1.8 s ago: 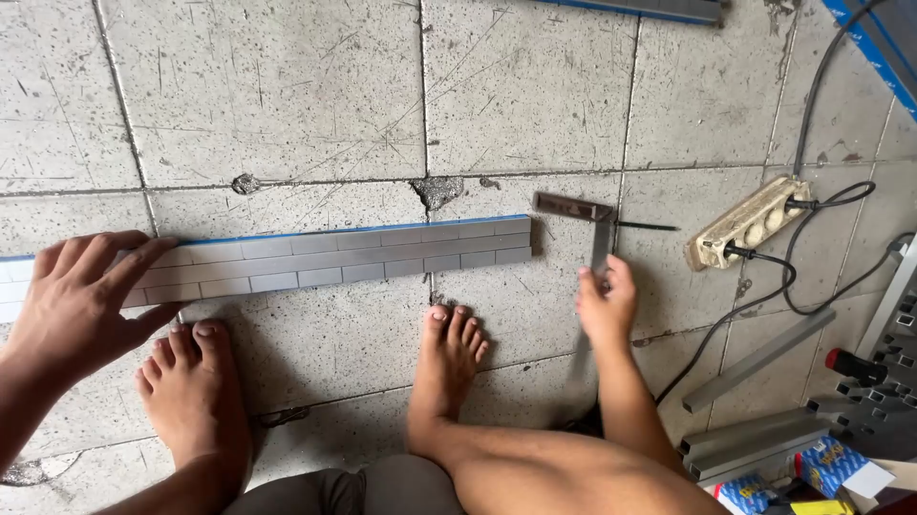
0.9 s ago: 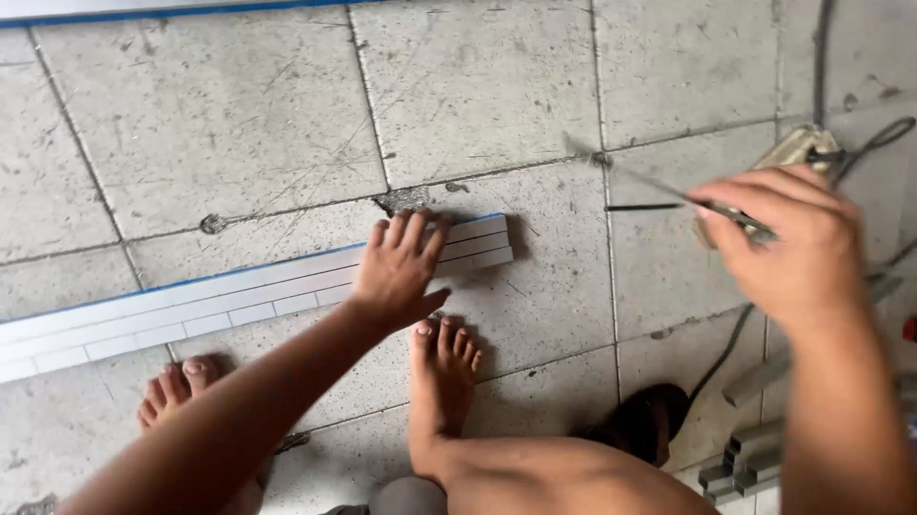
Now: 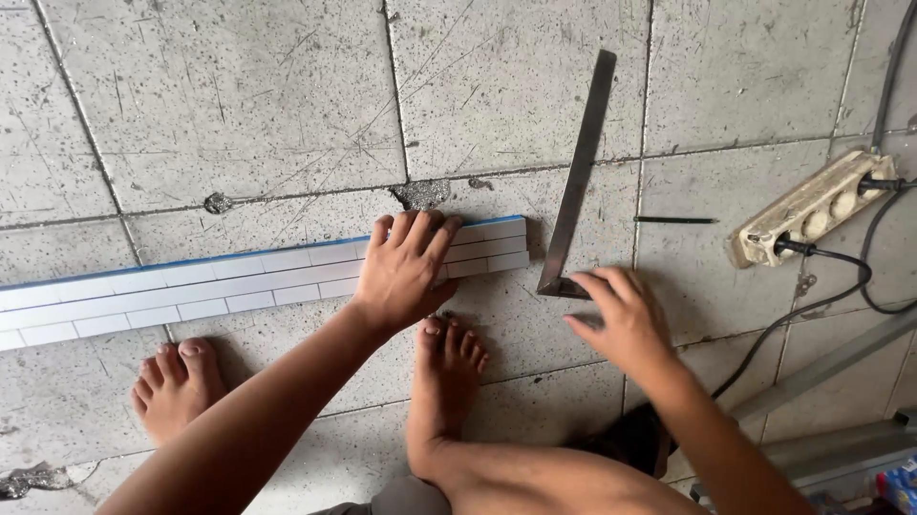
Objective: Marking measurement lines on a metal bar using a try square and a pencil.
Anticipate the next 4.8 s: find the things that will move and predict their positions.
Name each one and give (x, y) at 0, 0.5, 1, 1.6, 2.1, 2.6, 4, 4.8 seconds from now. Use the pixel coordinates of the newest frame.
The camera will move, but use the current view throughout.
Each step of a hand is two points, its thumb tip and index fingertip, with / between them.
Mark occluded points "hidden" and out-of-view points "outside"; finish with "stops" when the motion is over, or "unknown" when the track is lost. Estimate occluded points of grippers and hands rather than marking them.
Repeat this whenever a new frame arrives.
brick-patterned metal bar with blue edge: (255, 279) (249, 290) (254, 289) (262, 285) (264, 285) (266, 285) (276, 273) (281, 278)
steel try square: (572, 200) (622, 219) (530, 218) (544, 203) (545, 200) (549, 197) (552, 196) (557, 198)
left hand: (447, 286)/(454, 219) (448, 282)/(444, 249) (452, 285)/(452, 240) (474, 289)/(485, 236) (480, 286)/(492, 233) (494, 285)/(501, 232) (483, 296)/(535, 260) (498, 272)/(536, 260)
right hand: (572, 315)/(572, 275) (573, 309)/(592, 284) (561, 301)/(572, 287) (547, 291)/(579, 263) (536, 293)/(565, 268) (525, 289)/(567, 256) (526, 286)/(569, 254) (538, 287)/(575, 258)

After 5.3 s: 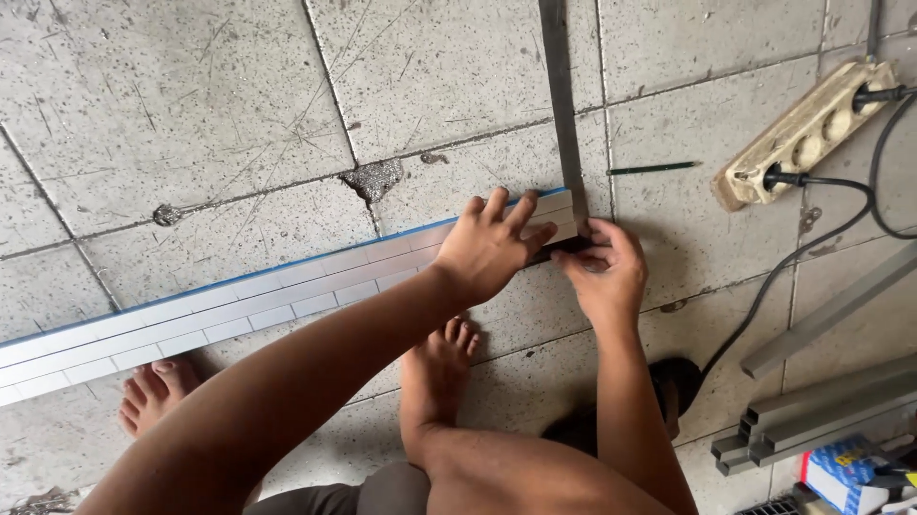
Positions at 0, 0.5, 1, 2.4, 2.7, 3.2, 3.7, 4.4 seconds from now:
brick-patterned metal bar with blue edge: (284, 290) (288, 288) (289, 294) (318, 293) (304, 286) (305, 285) (311, 285) (340, 272)
steel try square: (567, 150) (572, 145) (567, 151) (571, 155) (565, 137) (570, 131) (573, 132) (581, 145)
left hand: (512, 250)/(544, 227) (506, 244)/(547, 226) (509, 245)/(554, 223) (531, 239)/(567, 222) (510, 248)/(550, 174) (508, 248)/(549, 166) (502, 242)/(540, 188) (534, 248)/(570, 202)
right hand: (555, 255)/(594, 221) (561, 255)/(599, 216) (560, 255)/(594, 213) (562, 252)/(593, 216) (561, 245)/(590, 208) (571, 248)/(592, 204) (578, 246)/(598, 195) (586, 245)/(600, 194)

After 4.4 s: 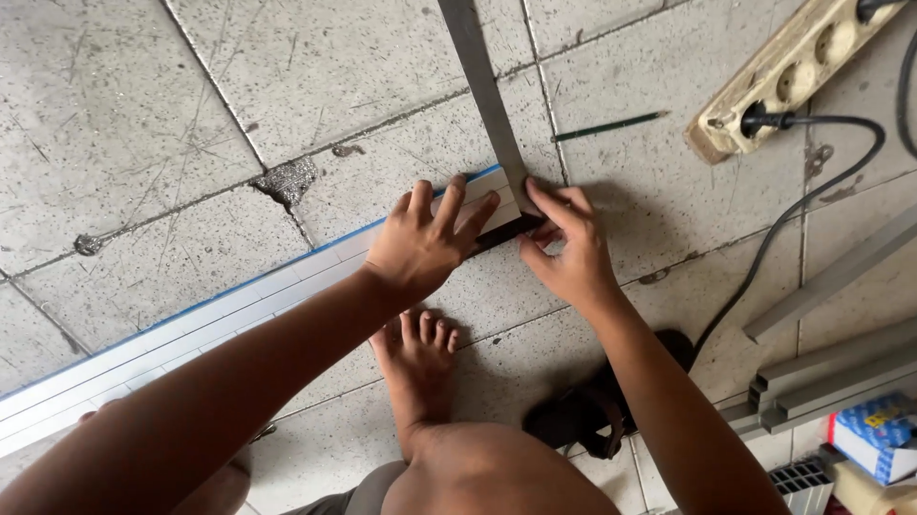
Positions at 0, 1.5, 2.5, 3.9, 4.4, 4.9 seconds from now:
brick-patterned metal bar with blue edge: (244, 315) (237, 321) (195, 347) (168, 394) (203, 363) (176, 356)
steel try square: (497, 126) (497, 132) (563, 109) (469, 123) (435, 123) (442, 132)
left hand: (469, 245)/(492, 194) (462, 223)/(493, 190) (515, 254)/(515, 244) (299, 361)/(290, 309) (277, 346)/(281, 301) (259, 347)/(255, 291)
right hand: (522, 236)/(527, 178) (513, 209)/(529, 179) (574, 242)/(592, 222) (488, 215)/(521, 213) (470, 222)/(486, 222) (454, 271)/(478, 209)

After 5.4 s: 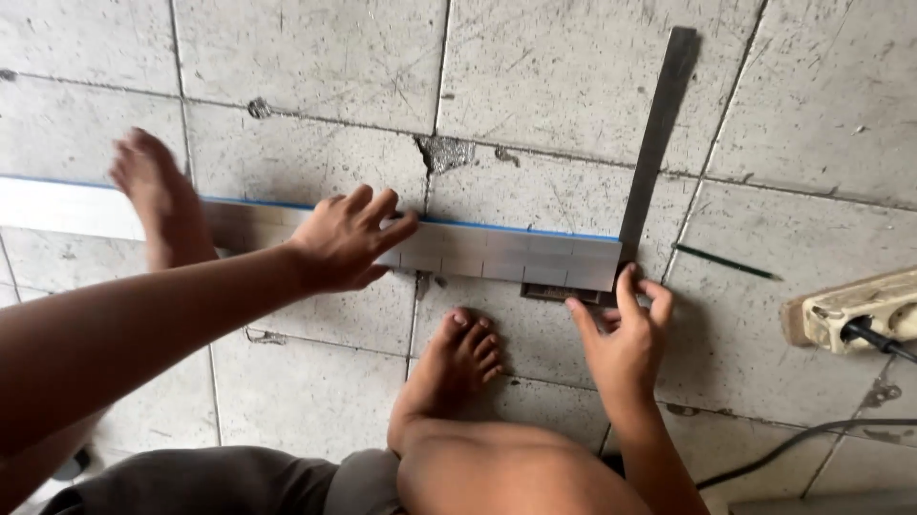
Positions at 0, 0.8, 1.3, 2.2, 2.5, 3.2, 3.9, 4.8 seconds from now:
brick-patterned metal bar with blue edge: (272, 226) (383, 249) (404, 227) (296, 231) stops
steel try square: (645, 175) (642, 188) (678, 240) (644, 248) (587, 210) (584, 195) (583, 178) (580, 180)
green pencil: (725, 262) (725, 262) (725, 262) (725, 262) (725, 262) (725, 262) (731, 259) (654, 274)
left hand: (378, 263)/(412, 217) (377, 269)/(402, 219) (533, 293)/(577, 242) (601, 325)/(616, 206) (558, 335)/(611, 216) (537, 306)/(606, 206) (537, 314)/(606, 213) (536, 304)/(605, 204)
right hand: (570, 304)/(627, 266) (603, 291)/(660, 265) (626, 325)/(690, 332) (595, 352)/(605, 346) (547, 322)/(549, 313) (568, 305)/(549, 332) (733, 279)/(745, 274) (684, 277)/(658, 267)

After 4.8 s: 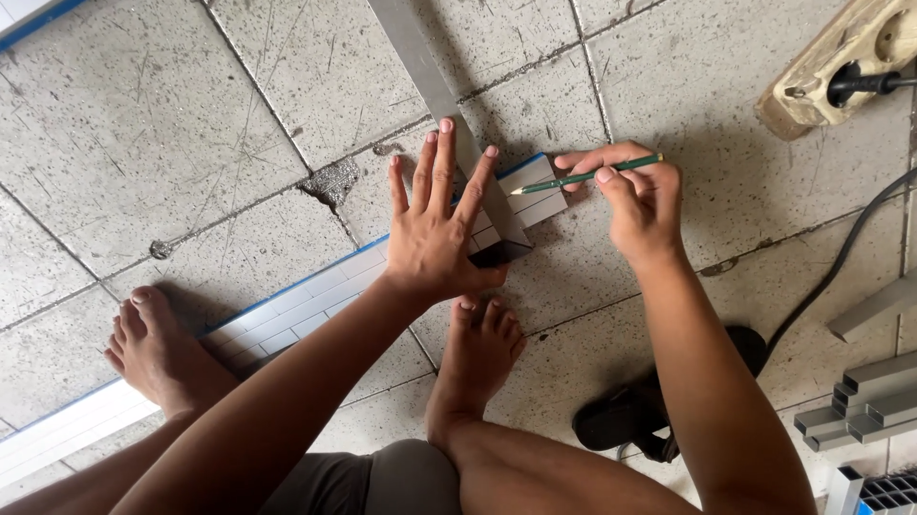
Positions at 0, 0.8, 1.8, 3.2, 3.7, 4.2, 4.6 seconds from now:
steel try square: (460, 134) (460, 134) (460, 137) (434, 162) (397, 186) (403, 180) (403, 176)
green pencil: (587, 176) (583, 178) (578, 180) (632, 244) (569, 251) (541, 242) (540, 235)
left hand: (499, 267)/(493, 144) (494, 266)/(491, 142) (494, 268)/(487, 142) (488, 302)/(457, 168) (457, 310)/(423, 190) (450, 312)/(428, 181) (459, 306)/(431, 181)
right hand: (601, 169)/(579, 171) (585, 177)/(579, 170) (578, 179)/(571, 174) (626, 245)/(623, 243) (550, 258)/(536, 235) (509, 248)/(504, 236) (499, 241)/(498, 232)

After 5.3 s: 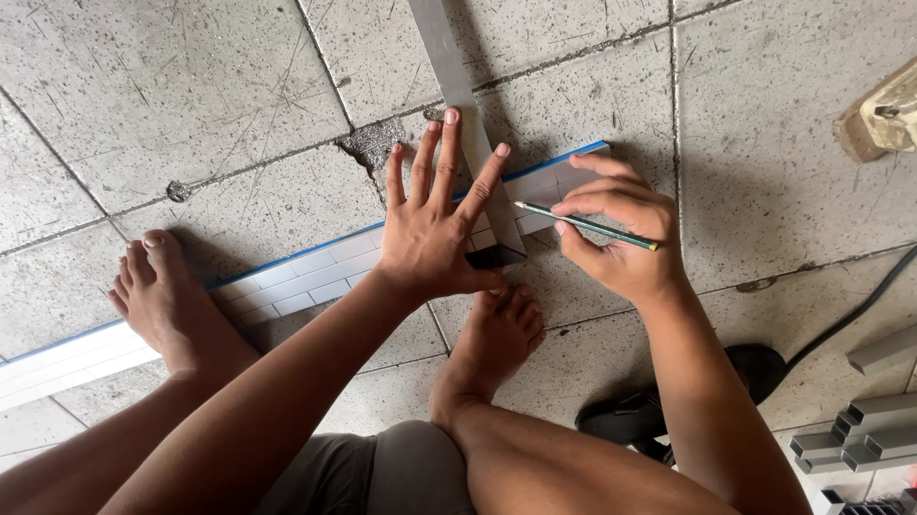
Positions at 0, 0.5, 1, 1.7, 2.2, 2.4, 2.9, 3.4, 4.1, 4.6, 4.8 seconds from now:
steel try square: (473, 137) (475, 136) (475, 135) (475, 135) (479, 134) (479, 134) (479, 134) (479, 135) (462, 149) (431, 164) (430, 164)
green pencil: (587, 225) (590, 222) (581, 222) (581, 221) (583, 222) (580, 222) (581, 219) (576, 237) (595, 274) (564, 273) (553, 272)
left hand: (497, 286)/(505, 146) (499, 285)/(506, 146) (502, 285)/(508, 145) (500, 282)/(507, 146) (500, 284)/(511, 145) (500, 284)/(511, 144) (498, 282)/(511, 144) (502, 286)/(509, 143) (497, 286)/(489, 157) (449, 292)/(458, 172) (447, 289)/(457, 171)
right hand: (558, 225)/(560, 213) (562, 224)/(564, 213) (555, 222)/(555, 210) (555, 221)/(556, 210) (557, 221)/(556, 209) (556, 221)/(555, 209) (554, 220)/(554, 209) (551, 223)/(548, 226) (569, 269)/(568, 261) (536, 265)/(535, 261) (525, 267)/(523, 262)

